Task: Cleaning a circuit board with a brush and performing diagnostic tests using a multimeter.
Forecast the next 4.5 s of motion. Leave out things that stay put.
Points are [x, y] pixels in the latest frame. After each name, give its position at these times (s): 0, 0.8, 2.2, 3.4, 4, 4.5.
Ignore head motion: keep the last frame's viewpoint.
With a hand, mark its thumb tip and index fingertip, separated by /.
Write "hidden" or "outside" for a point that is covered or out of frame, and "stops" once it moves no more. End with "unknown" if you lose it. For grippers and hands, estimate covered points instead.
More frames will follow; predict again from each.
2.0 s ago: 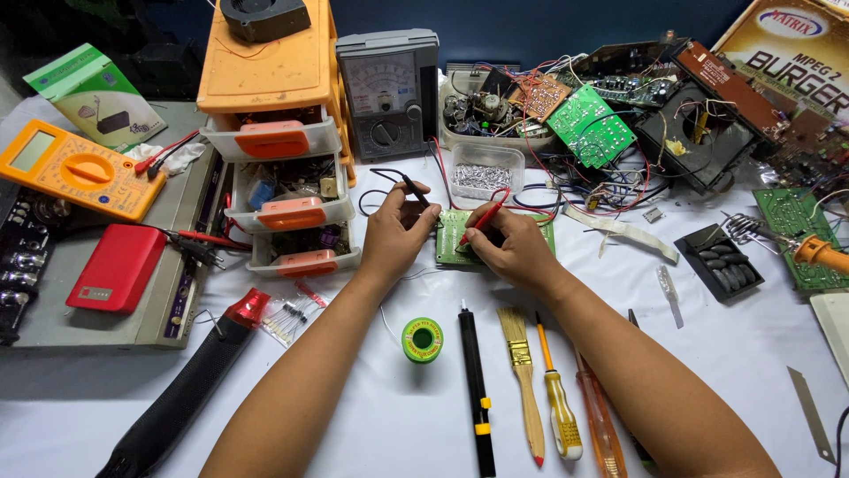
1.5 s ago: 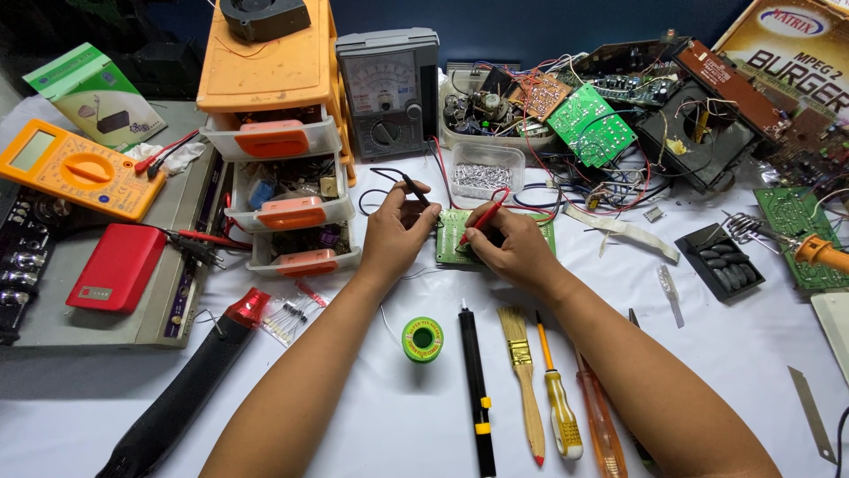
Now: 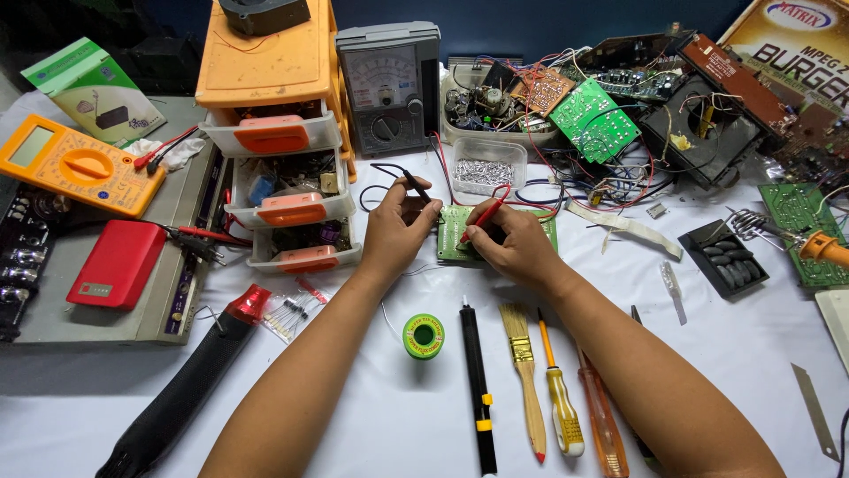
red multimeter probe: [483, 219] [484, 220] [483, 221] [488, 215] [494, 201] [491, 204]
right hand: [471, 231]/[469, 224] [470, 234]/[468, 226] [469, 233]/[467, 227] [479, 223]/[473, 217] [481, 206]/[476, 201] [479, 212]/[474, 204]

